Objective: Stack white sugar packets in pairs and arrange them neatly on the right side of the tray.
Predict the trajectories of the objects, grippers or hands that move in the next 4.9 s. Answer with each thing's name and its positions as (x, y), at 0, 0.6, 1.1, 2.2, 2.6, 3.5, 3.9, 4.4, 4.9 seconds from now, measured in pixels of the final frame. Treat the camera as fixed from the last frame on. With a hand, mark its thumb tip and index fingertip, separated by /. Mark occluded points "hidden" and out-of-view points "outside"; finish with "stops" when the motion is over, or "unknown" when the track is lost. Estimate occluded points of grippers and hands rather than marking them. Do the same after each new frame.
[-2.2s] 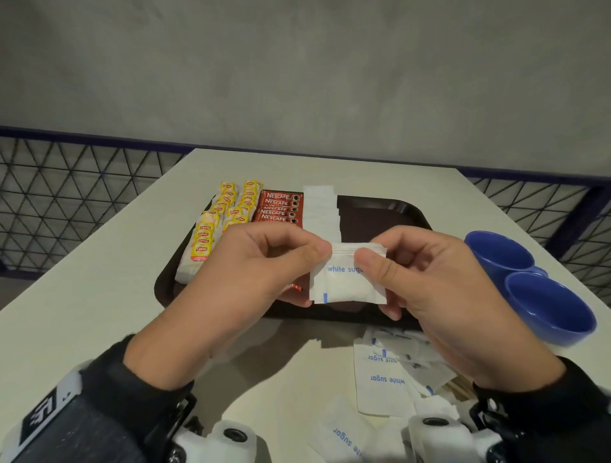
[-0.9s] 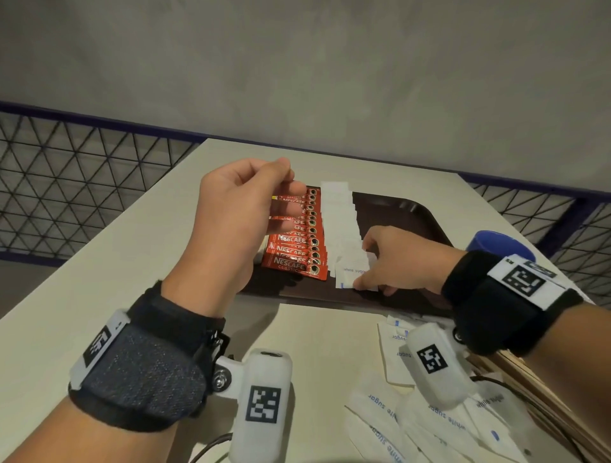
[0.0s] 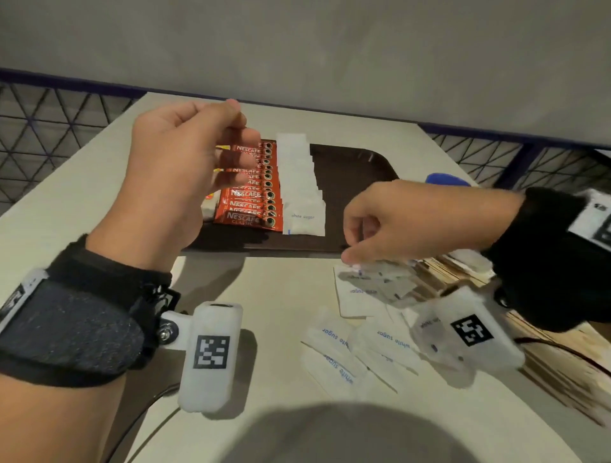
white sugar packet pair: hidden hidden hidden hidden hidden (311, 177) (313, 172) (316, 172) (339, 185)
left hand: (235, 107)/(243, 124) (254, 115)/(262, 135) (254, 113)/(264, 133) (314, 164)/(319, 179) (370, 182)/(372, 219) (296, 172)/(306, 169) (290, 165)/(290, 156) (290, 168)/(301, 157) (311, 168)/(331, 170)
right hand: (338, 255)/(350, 248) (363, 291)/(356, 273) (374, 293)/(361, 265) (461, 251)/(465, 258) (360, 213)/(382, 228) (343, 280)/(333, 269) (341, 305)/(344, 286) (351, 288)/(352, 285) (333, 166)/(333, 166)

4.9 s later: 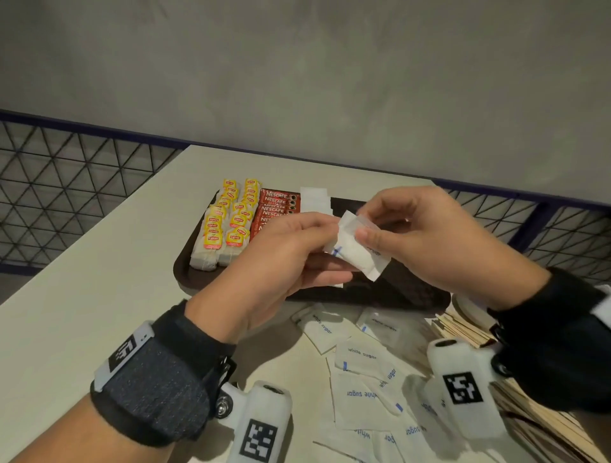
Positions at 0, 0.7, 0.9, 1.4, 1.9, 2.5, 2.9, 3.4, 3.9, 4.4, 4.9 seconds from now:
white sugar packet pair: (359, 245) (344, 224) (357, 187) (346, 199) stops
white sugar packet pair: hidden hidden hidden (378, 315) (378, 315) (378, 315) (378, 315) (378, 315) (378, 315) (378, 315) (374, 326)
left hand: (336, 231)/(353, 233) (334, 253)/(328, 208) (315, 222)/(300, 190) (287, 213)/(284, 193) (293, 217)/(293, 198) (295, 221)/(295, 199) (296, 221)/(295, 200) (297, 222)/(297, 202) (296, 222)/(295, 204) (298, 226)/(294, 208) (334, 317)/(315, 320)
right hand: (355, 231)/(355, 231) (349, 229)/(352, 225) (360, 191)/(365, 186) (353, 205)/(352, 196) (343, 208)/(351, 185) (340, 207)/(348, 183) (348, 211)/(352, 183) (347, 211)/(355, 181) (359, 203)/(358, 185) (361, 183)/(362, 175) (377, 330)/(411, 328)

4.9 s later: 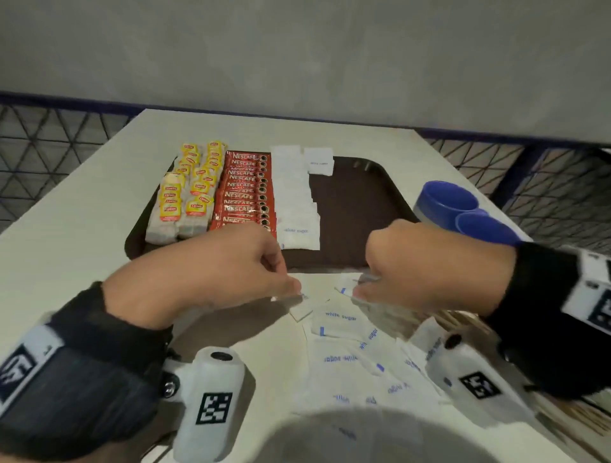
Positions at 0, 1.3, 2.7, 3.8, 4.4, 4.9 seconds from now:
white sugar packet pair: (351, 287) (348, 223) (347, 206) (332, 200) (328, 204) (330, 207)
left hand: (307, 282)/(287, 287) (306, 288)/(305, 291) (322, 221)/(320, 183) (323, 215)/(326, 181) (324, 227)/(332, 200) (322, 228)/(327, 202)
right hand: (355, 291)/(391, 285) (351, 216)/(329, 237) (361, 214)/(351, 188) (353, 206)/(338, 206) (352, 208)/(335, 210) (343, 224)/(334, 222)

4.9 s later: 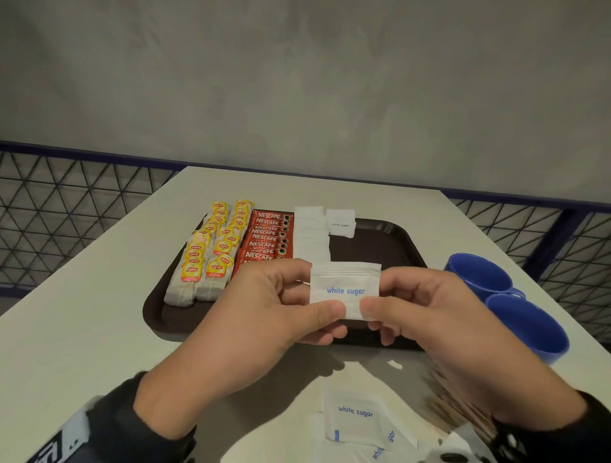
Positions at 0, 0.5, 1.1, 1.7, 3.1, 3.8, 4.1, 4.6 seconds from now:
white sugar packet pair: (346, 288) (360, 197) (345, 229) (341, 229) stops
white sugar packet pair: (354, 419) (354, 419) hidden hidden (354, 379) (329, 280) (339, 256) (328, 269)
left hand: (336, 312)/(343, 282) (288, 243)/(282, 224) (285, 246)/(286, 238) (288, 253)/(288, 247) (297, 264)/(300, 269) (343, 326)/(321, 280) (311, 287)/(330, 291) (304, 255)/(315, 270)
right hand: (358, 309)/(349, 307) (367, 215)/(370, 213) (358, 241)/(358, 239) (346, 241)/(354, 238) (335, 418)/(309, 367) (339, 279)/(326, 270) (350, 265)/(344, 261) (331, 293)/(319, 268)

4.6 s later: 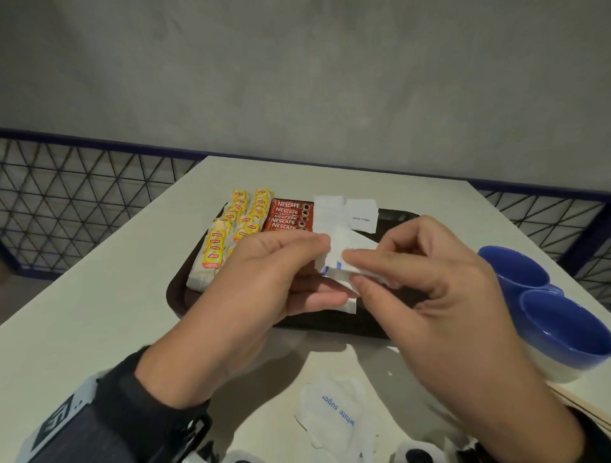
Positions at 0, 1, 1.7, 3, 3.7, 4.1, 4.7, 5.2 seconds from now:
white sugar packet pair: (351, 257) (363, 252) (357, 262) (368, 233) stops
white sugar packet pair: (333, 412) (333, 412) (333, 412) (333, 412) (333, 412) (333, 412) (370, 363) (380, 272)
white sugar packet: hidden hidden hidden hidden hidden hidden (360, 419) (333, 304)
left hand: (327, 241)/(337, 258) (332, 251)/(350, 246) (328, 253)/(342, 243) (281, 220)/(294, 217) (279, 220)/(290, 218) (276, 215)/(286, 213) (307, 238)/(315, 241) (341, 286)/(350, 276)
right hand: (354, 281)/(342, 255) (381, 256)/(365, 254) (380, 264)/(364, 254) (382, 239)/(382, 230) (376, 219)/(387, 221) outside/(322, 384) (372, 403)/(360, 364) (367, 281)/(349, 263)

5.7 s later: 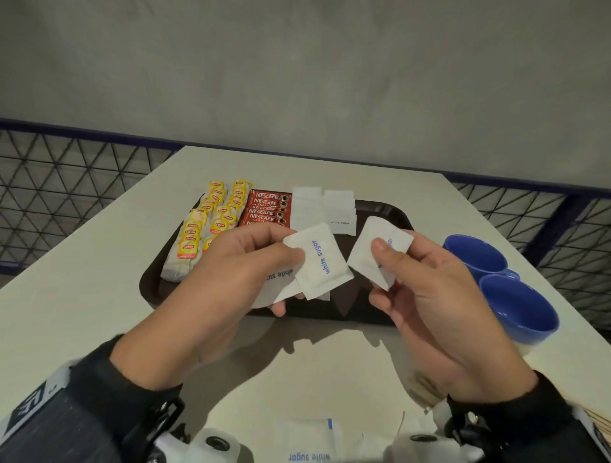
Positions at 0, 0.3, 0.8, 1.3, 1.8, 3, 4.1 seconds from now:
white sugar packet pair: (380, 251) (375, 249) (343, 268) (363, 280) (347, 254) (349, 269) (360, 229)
white sugar packet: (276, 285) (274, 278) (287, 284) (302, 310) (297, 298) (293, 288) (240, 238)
left hand: (300, 258)/(310, 261) (308, 257)/(307, 251) (314, 253)/(319, 254) (342, 271)/(335, 301) (330, 251)/(319, 289) (332, 272)/(327, 278) (253, 198)/(263, 207)
right hand: (375, 250)/(365, 235) (384, 250)/(375, 225) (341, 272)/(338, 259) (349, 288)/(357, 280) (344, 266)/(362, 224) (357, 271)/(349, 258) (361, 232)/(362, 222)

